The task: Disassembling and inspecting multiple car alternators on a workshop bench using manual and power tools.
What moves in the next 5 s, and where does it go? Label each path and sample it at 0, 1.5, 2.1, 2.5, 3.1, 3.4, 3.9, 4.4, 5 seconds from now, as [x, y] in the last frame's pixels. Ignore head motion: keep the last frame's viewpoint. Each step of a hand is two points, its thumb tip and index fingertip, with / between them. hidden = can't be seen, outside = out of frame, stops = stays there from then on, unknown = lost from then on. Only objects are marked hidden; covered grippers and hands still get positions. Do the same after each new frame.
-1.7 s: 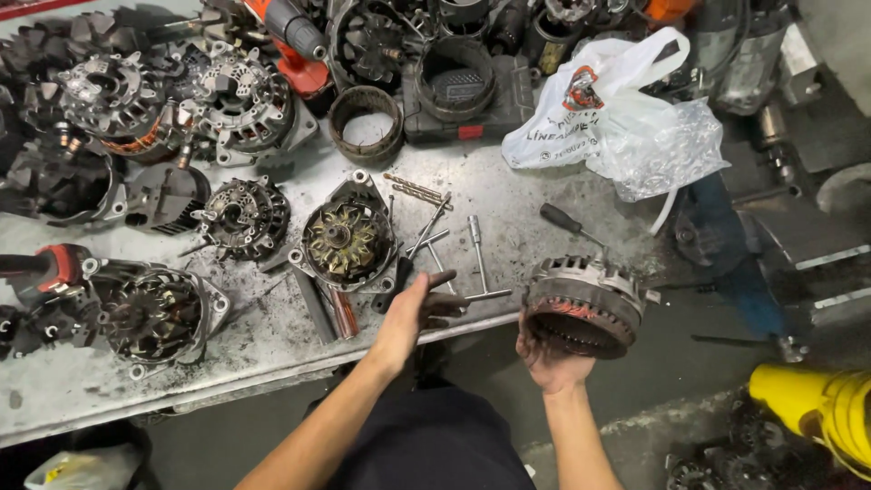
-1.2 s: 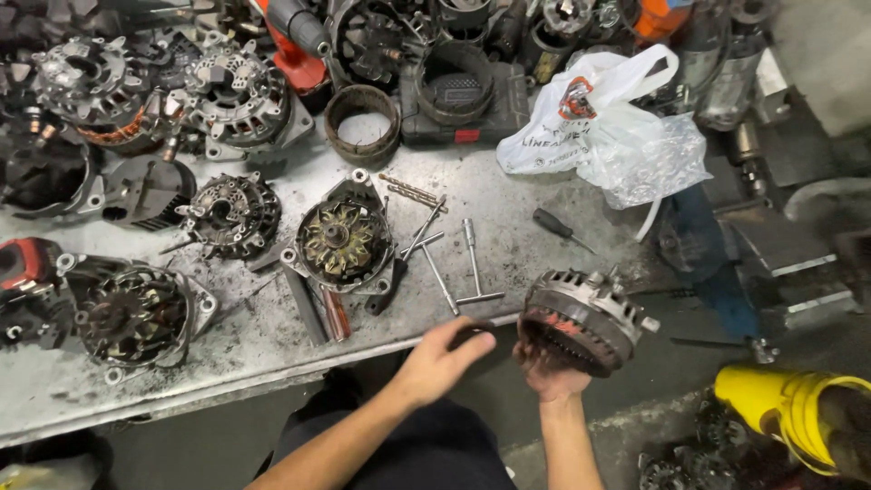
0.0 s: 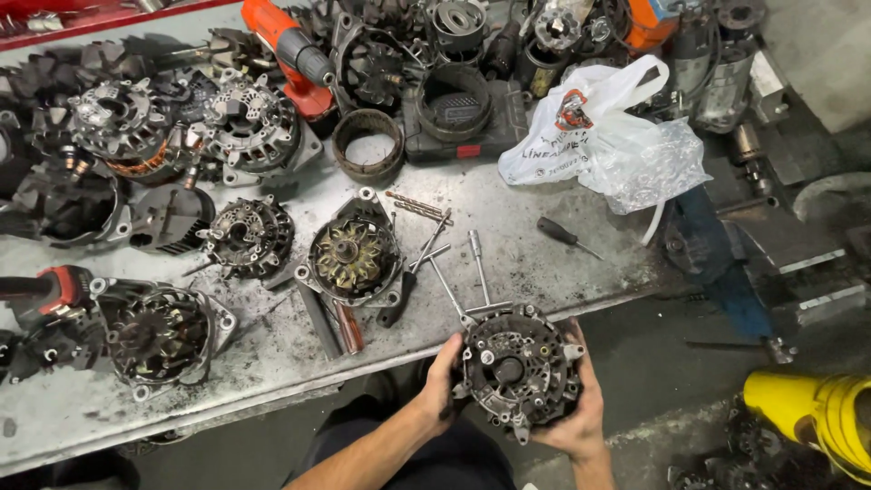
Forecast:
alternator rear housing with stator: [517, 369] [530, 421] [646, 362] [679, 335] [683, 333] [678, 339] [655, 365] [653, 370] [667, 357]
steel bench vise handle: [732, 346] [732, 346] [726, 375] [723, 392] [839, 383] [718, 392] [784, 372] stops
left hand: [455, 337]/[490, 343] [454, 341]/[476, 385] [613, 322]/[640, 342] [637, 303]/[661, 307] [653, 316]/[651, 311] [641, 324]/[642, 314] [580, 338]/[630, 339] [633, 328]/[630, 340] [686, 299]/[661, 312]
right hand: [506, 430]/[570, 327] [540, 461]/[574, 379] [762, 410]/[761, 343] [675, 402]/[693, 376] outside/[855, 402] [748, 402]/[730, 408] [689, 397]/[649, 381] [671, 403]/[658, 388] [743, 399]/[697, 376]

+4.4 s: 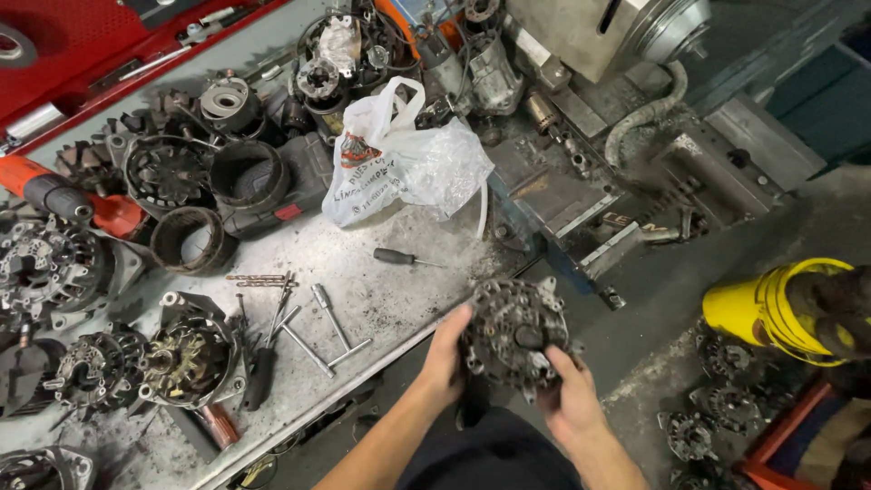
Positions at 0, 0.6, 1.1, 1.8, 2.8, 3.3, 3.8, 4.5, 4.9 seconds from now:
alternator rear housing with stator: [517, 335] [510, 323] [512, 340] [514, 291] [513, 283] [514, 284] [518, 284] [518, 283] [513, 279]
steel bench vise handle: [606, 295] [606, 295] [606, 295] [606, 295] [593, 316] [589, 305] [608, 309] [635, 280] [605, 302]
left hand: [463, 310]/[483, 317] [490, 269]/[510, 278] [473, 266]/[493, 290] [463, 257]/[500, 258] [461, 254]/[494, 254] [460, 248]/[490, 258] [463, 250]/[493, 258] [465, 248]/[495, 256] [461, 243]/[494, 249]
right hand: [553, 355]/[544, 344] [608, 329]/[574, 320] [551, 338]/[520, 315] [558, 320]/[530, 306] [664, 333]/[588, 345] [640, 316]/[576, 313] [673, 311]/[609, 313] [761, 292]/[680, 268] [638, 336]/[622, 338]

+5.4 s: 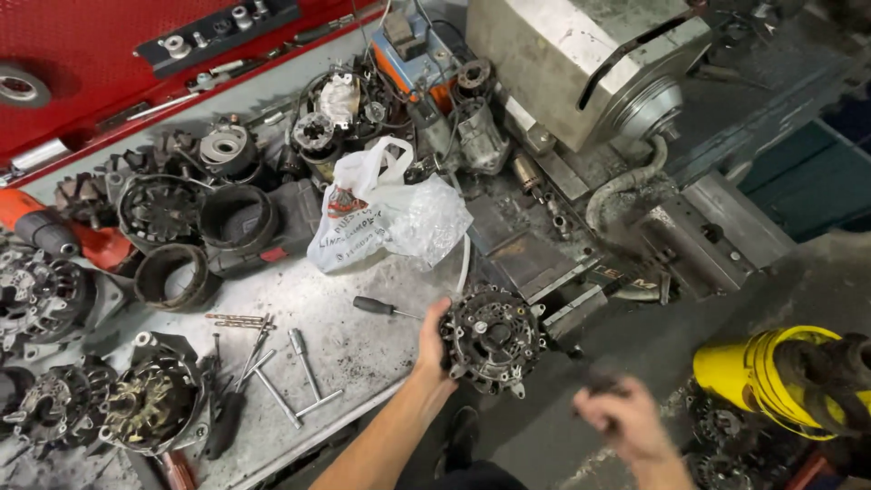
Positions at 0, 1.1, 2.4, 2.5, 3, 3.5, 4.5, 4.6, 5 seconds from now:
alternator rear housing with stator: [493, 338] [490, 343] [482, 356] [474, 361] [492, 349] [490, 342] stops
steel bench vise handle: hidden [571, 357] [563, 357] [564, 355] [563, 356] [619, 319] [578, 353] [577, 354] [584, 355]
left hand: [445, 301]/[470, 311] [439, 306]/[471, 310] [432, 313]/[442, 332] [423, 314]/[441, 330] [438, 307]/[472, 318] [439, 296]/[464, 310] stops
right hand: [585, 402]/[584, 380] [564, 386]/[572, 351] [546, 356]/[565, 334] [548, 356]/[558, 340] [552, 353]/[548, 352] [652, 306]/[635, 316] [593, 325]/[591, 337] [579, 333]/[591, 350] [622, 343]/[604, 358]

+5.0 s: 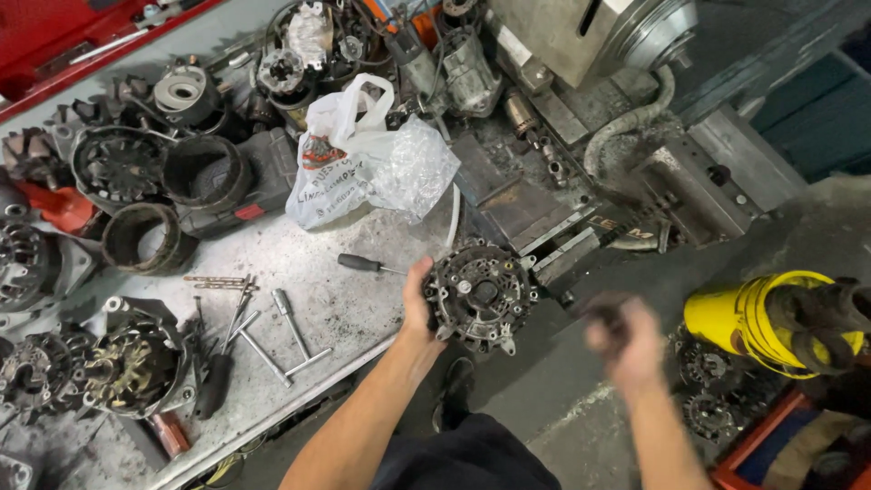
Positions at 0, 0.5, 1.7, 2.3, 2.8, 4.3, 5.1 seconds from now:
steel bench vise handle: [582, 308] [612, 272] [583, 319] [594, 310] [538, 334] [583, 302] [585, 302]
right hand: [622, 296]/[602, 310] [653, 276]/[634, 282] [626, 324]/[591, 328] [695, 309]/[628, 301] [584, 342]/[533, 348] [618, 303]/[605, 300] [575, 303]/[580, 293]

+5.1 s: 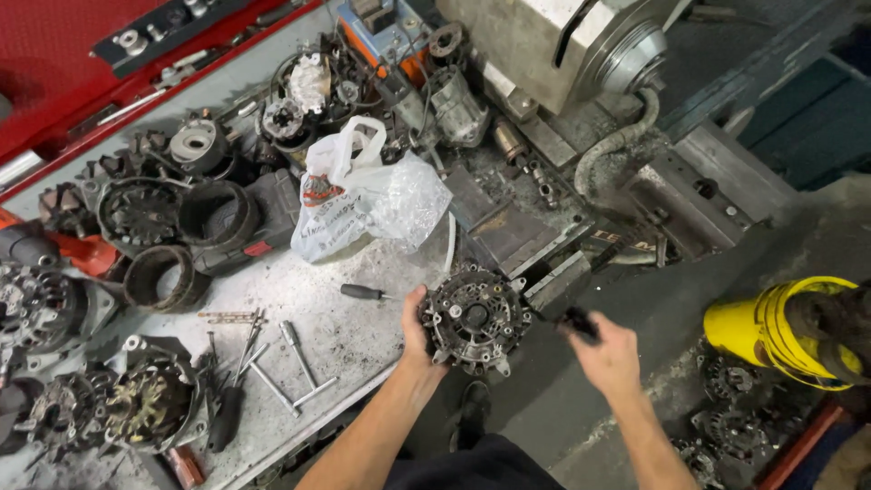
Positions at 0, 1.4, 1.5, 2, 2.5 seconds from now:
steel bench vise handle: [576, 324] [615, 294] [574, 326] [577, 315] [558, 324]
right hand: [566, 326]/[571, 314] [651, 319]/[634, 303] [593, 328]/[579, 310] [660, 329]/[629, 297] [547, 337]/[560, 303]

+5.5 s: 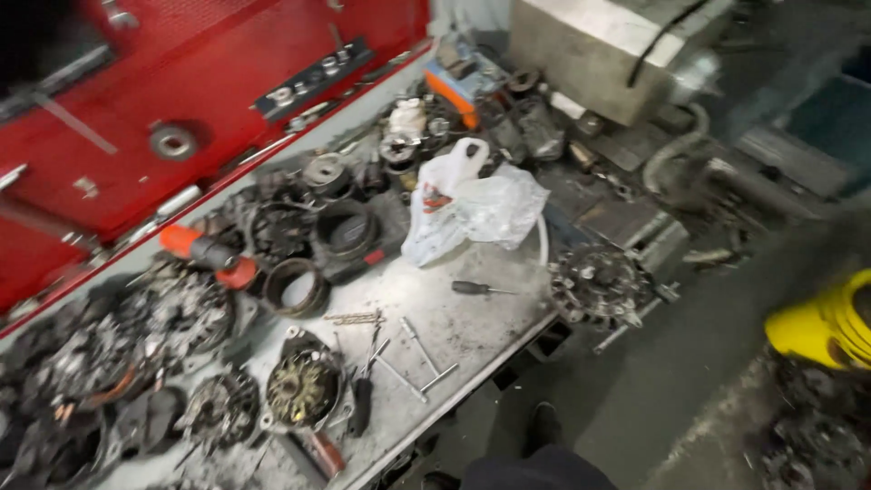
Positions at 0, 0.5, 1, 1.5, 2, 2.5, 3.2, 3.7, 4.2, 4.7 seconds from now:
steel bench vise handle: [633, 321] [633, 321] [633, 321] [633, 321] [633, 321] [633, 321] [596, 345] [599, 363] [574, 349] hidden

